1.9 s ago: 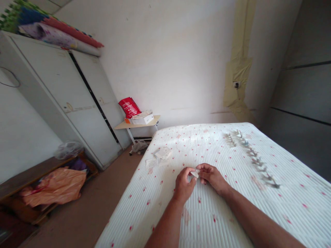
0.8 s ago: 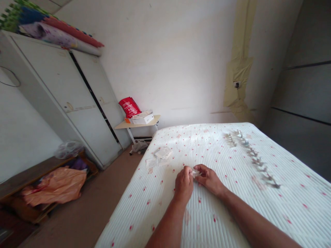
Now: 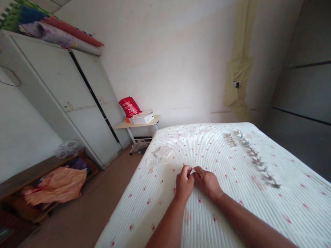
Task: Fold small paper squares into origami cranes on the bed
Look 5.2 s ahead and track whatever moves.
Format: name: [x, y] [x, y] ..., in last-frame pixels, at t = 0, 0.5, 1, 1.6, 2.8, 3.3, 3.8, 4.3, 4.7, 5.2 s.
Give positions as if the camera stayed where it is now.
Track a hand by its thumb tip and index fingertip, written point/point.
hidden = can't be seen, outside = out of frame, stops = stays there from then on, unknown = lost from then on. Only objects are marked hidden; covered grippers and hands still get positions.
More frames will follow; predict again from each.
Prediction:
left hand: [190, 175]/[193, 172] [189, 175]/[193, 174] [190, 175]/[193, 175] [191, 172]/[191, 177] [192, 176]/[193, 176] [191, 173]/[193, 173] [191, 169]/[193, 171] [192, 171]/[194, 173] stops

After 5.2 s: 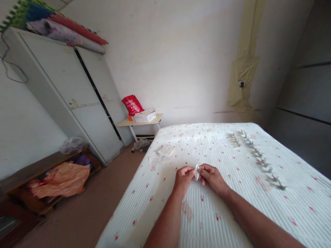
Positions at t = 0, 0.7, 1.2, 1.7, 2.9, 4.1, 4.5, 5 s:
left hand: [195, 171]/[197, 173] [196, 171]/[194, 167] [198, 174]/[195, 166] [199, 176]/[195, 165] [195, 179]/[198, 166] [195, 180]/[200, 179] [193, 178]/[201, 177] [192, 178]/[196, 177]
right hand: [198, 168]/[199, 175] [197, 171]/[198, 176] [198, 169]/[201, 176] [199, 171]/[201, 174] [203, 175]/[202, 177] [203, 175]/[204, 173] [207, 170]/[206, 171] [205, 176]/[200, 178]

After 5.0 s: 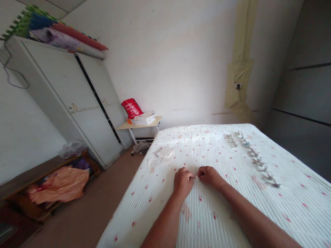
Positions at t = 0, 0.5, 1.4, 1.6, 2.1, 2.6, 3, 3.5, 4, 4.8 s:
right hand: [203, 177]/[199, 179] [201, 179]/[199, 178] [205, 180]/[201, 179] [205, 179]/[201, 179] [205, 180]/[200, 179] [201, 174]/[200, 173] [205, 174]/[203, 172] [203, 178]/[202, 174] [205, 178]/[202, 175] [204, 176]/[199, 173]

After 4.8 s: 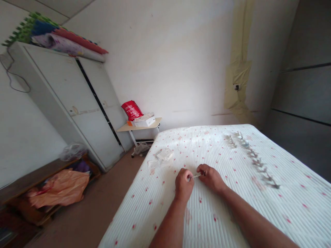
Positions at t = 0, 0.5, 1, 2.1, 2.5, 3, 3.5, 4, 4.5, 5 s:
left hand: [189, 179]/[192, 179] [191, 173]/[191, 172] [190, 174]/[188, 170] [193, 175]/[193, 171] [192, 177]/[193, 172] [192, 177]/[194, 172] [192, 177]/[191, 176] [192, 177]/[192, 174] [190, 175]/[192, 171] [190, 175]/[192, 171]
right hand: [204, 177]/[199, 174] [202, 171]/[198, 172] [201, 172]/[200, 170] [197, 175]/[195, 174] [197, 176]/[197, 175] [198, 176]/[198, 175] [196, 177]/[196, 176] [197, 176]/[196, 175] [198, 180]/[193, 174] [196, 178]/[193, 176]

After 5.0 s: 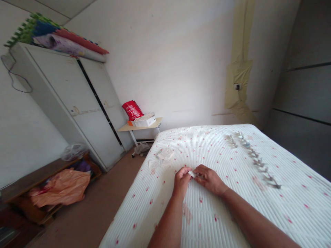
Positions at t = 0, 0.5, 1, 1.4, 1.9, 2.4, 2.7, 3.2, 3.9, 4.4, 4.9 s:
right hand: [197, 178]/[193, 176] [197, 178]/[193, 175] [196, 176]/[193, 175] [196, 174]/[195, 177] [194, 173]/[195, 177] [198, 170]/[196, 173] [197, 170]/[196, 174] [196, 174]/[195, 174] stops

